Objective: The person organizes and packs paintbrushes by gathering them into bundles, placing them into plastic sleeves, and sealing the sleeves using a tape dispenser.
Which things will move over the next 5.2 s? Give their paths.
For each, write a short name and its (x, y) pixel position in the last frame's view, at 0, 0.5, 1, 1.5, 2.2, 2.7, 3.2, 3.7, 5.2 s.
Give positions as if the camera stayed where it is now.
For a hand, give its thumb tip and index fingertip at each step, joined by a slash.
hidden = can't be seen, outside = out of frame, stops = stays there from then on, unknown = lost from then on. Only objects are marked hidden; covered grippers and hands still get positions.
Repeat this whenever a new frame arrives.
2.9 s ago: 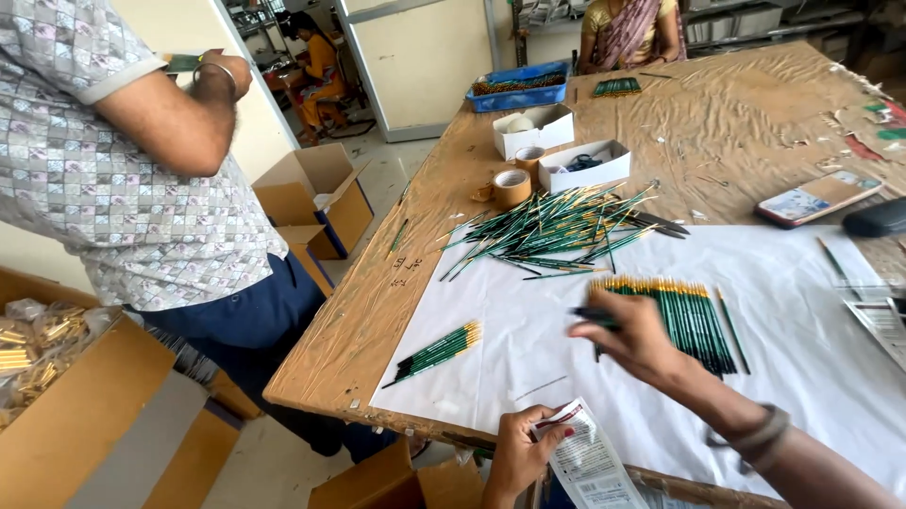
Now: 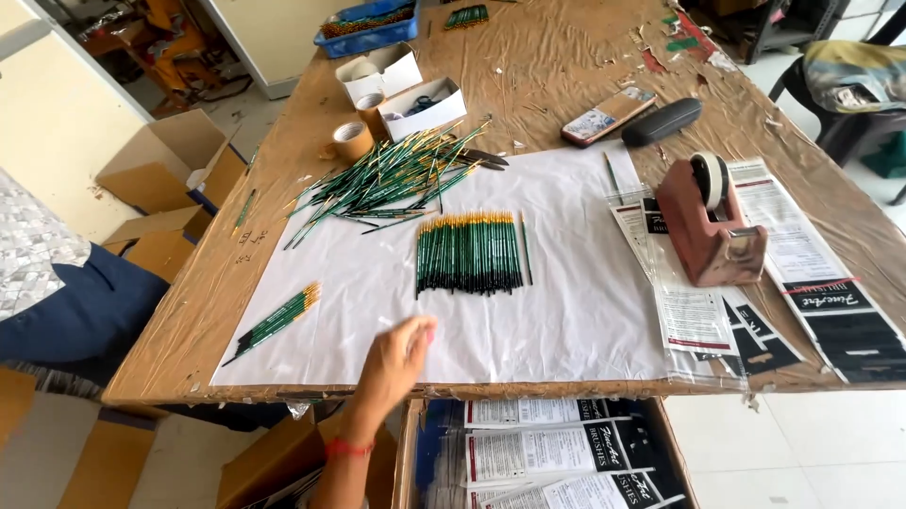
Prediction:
bundle of green paintbrushes: (507, 252) (507, 252) (527, 261) (531, 222) (476, 275) stops
left hand: (427, 336)/(433, 325) (452, 242)/(428, 238) (419, 230)/(428, 233) (418, 228)/(432, 233) (431, 260)/(468, 255) (479, 291)/(481, 281) (476, 289)/(479, 282) (475, 294)/(476, 281) (430, 247)/(432, 239)

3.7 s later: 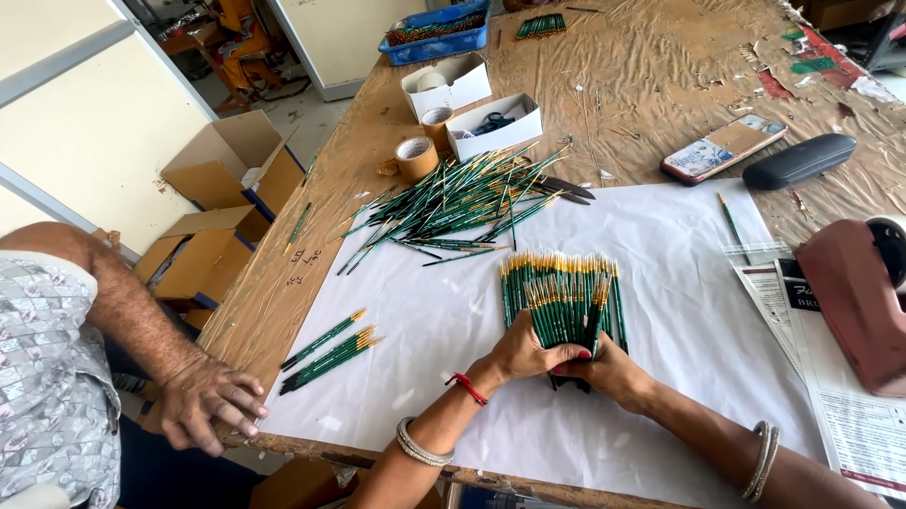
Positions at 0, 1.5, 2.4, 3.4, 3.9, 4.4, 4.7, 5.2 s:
left hand: (585, 350)/(588, 334) (532, 288)/(533, 278) (551, 297)/(547, 288) (561, 299)/(558, 291) (567, 308)/(556, 295) (563, 304)/(565, 293) (573, 313)/(572, 303) (564, 309)/(572, 298)
right hand: (556, 368)/(555, 360) (552, 366)/(545, 358) (549, 364)/(544, 358) (554, 362)/(540, 349) (555, 364)/(541, 350) (554, 368)/(540, 354) (553, 368)/(540, 357) (551, 369)/(539, 362)

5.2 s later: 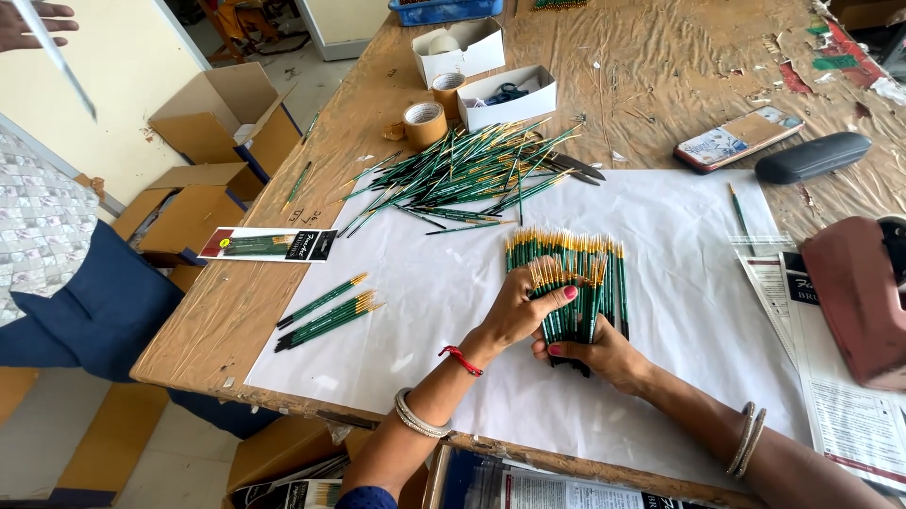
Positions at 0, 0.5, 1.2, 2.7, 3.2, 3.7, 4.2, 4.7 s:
left hand: (573, 290)/(581, 280) (587, 302)/(580, 289) (506, 236)/(503, 231) (588, 350)/(587, 342) (583, 341)/(585, 331) (586, 350)/(594, 331) (565, 314)/(571, 294) (459, 222)/(466, 221)

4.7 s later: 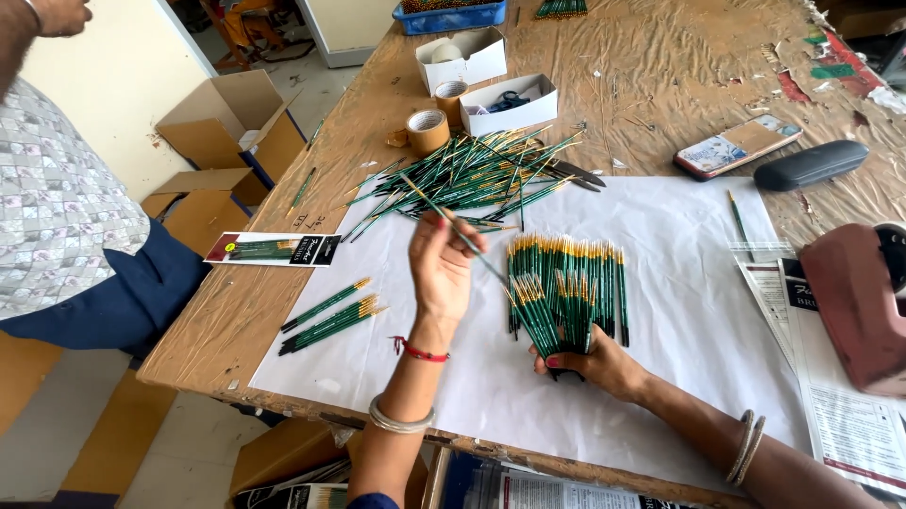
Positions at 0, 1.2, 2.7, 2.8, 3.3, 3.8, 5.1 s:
bundle of green paintbrushes: (561, 320) (560, 309) (553, 310) (553, 309) (545, 306) stops
left hand: (456, 223)/(463, 222) (575, 307)/(585, 294) (574, 309)/(581, 293) (573, 308)/(581, 292) (556, 287)/(568, 281) (570, 302)/(570, 298) (563, 284)/(573, 282)
right hand: (546, 360)/(534, 351) (547, 357)/(536, 347) (545, 359)/(533, 349) (546, 358)/(533, 349) (549, 353)/(546, 355) (551, 360)/(534, 341) (558, 332)/(551, 334)

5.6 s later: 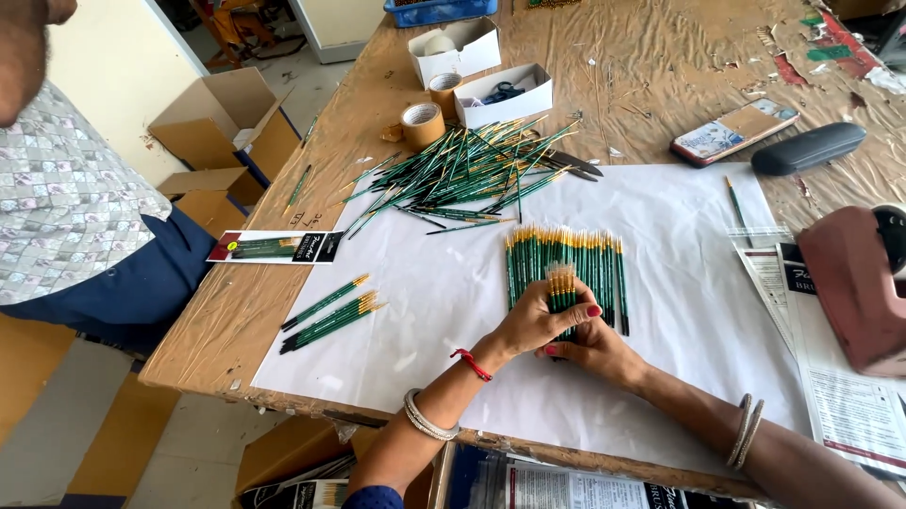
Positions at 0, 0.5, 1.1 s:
left hand: (594, 311)/(590, 311) (561, 277)/(542, 290) (562, 273)/(559, 276)
right hand: (549, 347)/(545, 334) (559, 334)/(544, 323) (561, 333)/(542, 319)

